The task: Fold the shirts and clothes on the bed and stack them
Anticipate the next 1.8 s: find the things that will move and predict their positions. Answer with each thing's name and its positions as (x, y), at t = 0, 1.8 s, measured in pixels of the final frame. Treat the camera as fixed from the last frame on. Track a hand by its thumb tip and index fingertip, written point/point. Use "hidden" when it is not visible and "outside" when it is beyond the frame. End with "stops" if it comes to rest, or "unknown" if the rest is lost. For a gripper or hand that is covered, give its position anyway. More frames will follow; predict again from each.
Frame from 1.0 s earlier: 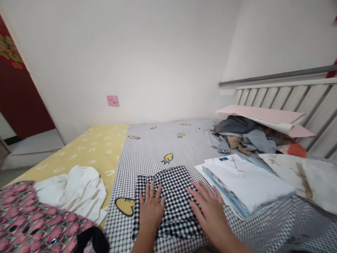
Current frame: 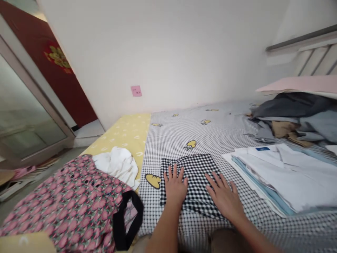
left hand: (186, 178)/(182, 167) (163, 193)/(172, 187)
right hand: (206, 186)/(206, 175) outside

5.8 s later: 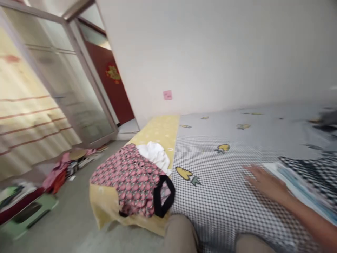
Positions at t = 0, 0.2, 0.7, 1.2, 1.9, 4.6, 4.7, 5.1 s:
pink floral shirt with black collar: (134, 177) (134, 177) (134, 177) (134, 177) (132, 181) hidden (219, 195) (217, 191)

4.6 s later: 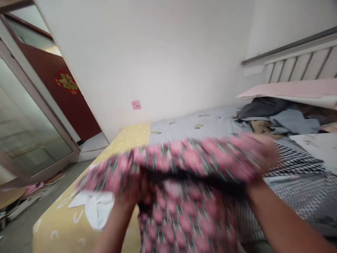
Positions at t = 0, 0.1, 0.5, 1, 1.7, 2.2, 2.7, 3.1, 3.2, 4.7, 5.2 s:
pink floral shirt with black collar: hidden (182, 186) (186, 185) (186, 185) (186, 185) (182, 181) (185, 182) (185, 182) (185, 182) (181, 191) (188, 196)

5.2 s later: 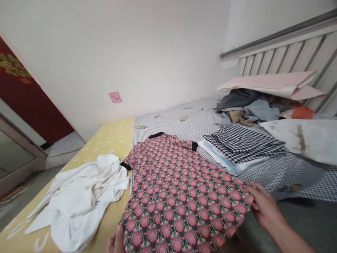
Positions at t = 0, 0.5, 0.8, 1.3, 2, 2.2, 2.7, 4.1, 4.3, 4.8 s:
pink floral shirt with black collar: (176, 190) (175, 178) (175, 178) (175, 178) (175, 178) (175, 178) (169, 173) (162, 148) stops
right hand: (241, 185)/(251, 189) (211, 177)/(205, 172) (169, 174)/(165, 167) (175, 151)/(174, 146) (183, 152)/(185, 146) (184, 157)/(185, 150) (184, 157)/(184, 149) (159, 168)/(154, 161) (173, 147)/(171, 142) (178, 137)/(176, 131)

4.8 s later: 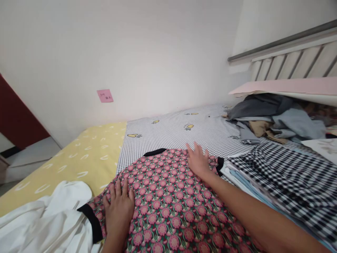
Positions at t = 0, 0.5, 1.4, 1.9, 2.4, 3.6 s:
pink floral shirt with black collar: (171, 204) (171, 204) (171, 204) (171, 204) (171, 204) outside
left hand: (129, 192)/(125, 180) (129, 192)/(125, 180) (139, 249)/(136, 223) outside outside unknown
right hand: (187, 156)/(184, 146) (176, 161)/(175, 154) (216, 220)/(207, 200) outside outside outside

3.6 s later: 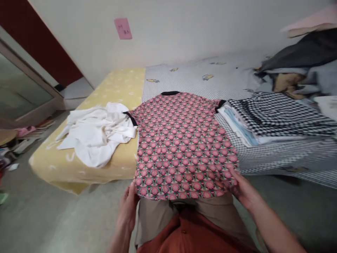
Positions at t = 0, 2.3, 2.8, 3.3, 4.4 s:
pink floral shirt with black collar: (183, 142) hidden (189, 131) (193, 138) (191, 140)

